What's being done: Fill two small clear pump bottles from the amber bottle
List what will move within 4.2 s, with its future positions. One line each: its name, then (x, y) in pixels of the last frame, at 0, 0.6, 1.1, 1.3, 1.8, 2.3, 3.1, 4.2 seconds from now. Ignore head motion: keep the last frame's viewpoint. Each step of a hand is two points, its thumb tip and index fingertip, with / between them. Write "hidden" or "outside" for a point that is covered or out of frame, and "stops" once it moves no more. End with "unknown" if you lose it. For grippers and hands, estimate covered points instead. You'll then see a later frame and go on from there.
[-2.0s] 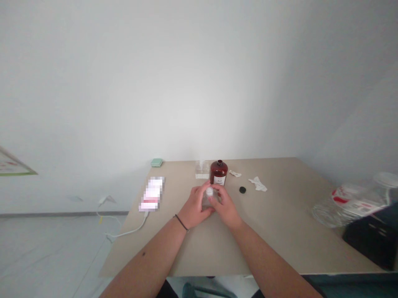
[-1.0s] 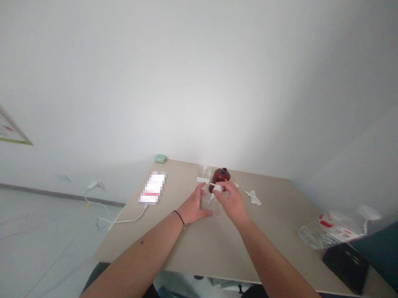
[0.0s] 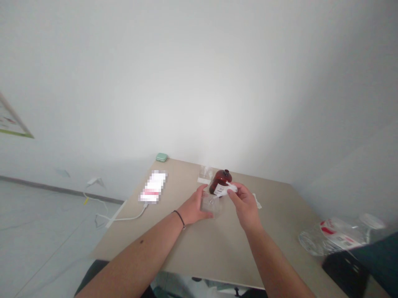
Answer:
white pump head with tube: (241, 191) (256, 196) (238, 188) (234, 189) stops
amber bottle with white label: (220, 183) (220, 183) (220, 183) (220, 183) (222, 183) (226, 193) (236, 216) (235, 214)
left hand: (213, 217)/(207, 185) (213, 218)/(207, 186) (213, 217)/(208, 187) (213, 217)/(207, 187) (214, 218)/(208, 187) (212, 218)/(209, 192) (213, 225)/(214, 198) (214, 227)/(214, 199)

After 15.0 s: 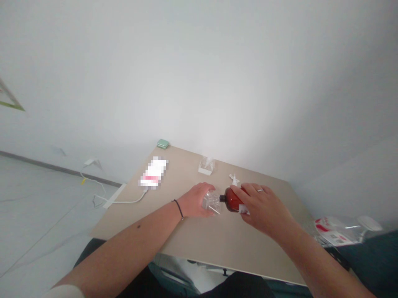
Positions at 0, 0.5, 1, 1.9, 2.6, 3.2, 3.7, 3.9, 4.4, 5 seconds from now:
amber bottle with white label: (236, 200) (236, 200) (236, 199) (235, 198) (236, 201) (243, 198) (225, 174) stops
left hand: (214, 216)/(215, 190) (214, 216)/(216, 190) (213, 216)/(215, 190) (214, 216)/(215, 191) (213, 216)/(215, 190) (213, 215)/(214, 189) (213, 214)/(213, 186) (212, 214)/(212, 183) stops
right hand: (245, 206)/(232, 188) (245, 206)/(232, 188) (243, 205)/(232, 189) (242, 200)/(230, 190) (244, 206)/(232, 189) (238, 201)/(240, 181) (222, 175)/(231, 165) (220, 177)/(230, 167) (239, 179)/(248, 172) (246, 189)/(242, 187)

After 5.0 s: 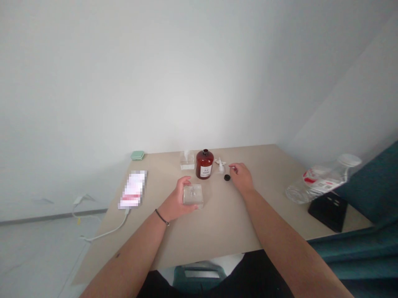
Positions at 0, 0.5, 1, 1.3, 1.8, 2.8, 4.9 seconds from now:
crumpled white tissue: (239, 170) (237, 168) (238, 167) (244, 170) (241, 166) (187, 188) hidden
right hand: (232, 168)/(228, 167) (235, 169)/(231, 166) (237, 170)/(234, 165) (223, 169)/(219, 166) (233, 170)/(230, 164) (191, 188)/(191, 192) (215, 176)/(214, 171)

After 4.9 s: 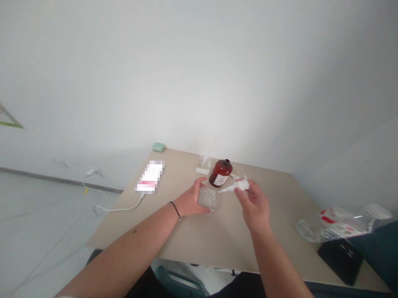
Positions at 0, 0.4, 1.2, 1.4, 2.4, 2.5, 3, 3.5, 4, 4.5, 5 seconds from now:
white pump head with tube: (241, 185) (218, 186) (210, 193) stops
right hand: (237, 188)/(236, 184) (213, 190)/(215, 187) (211, 201)/(207, 190) (217, 198)/(214, 198) (215, 200)/(216, 199) (215, 200)/(212, 191) (212, 197)/(208, 191) (213, 198)/(207, 190) (210, 197)/(207, 190) (210, 197)/(209, 195) (211, 197)/(205, 191)

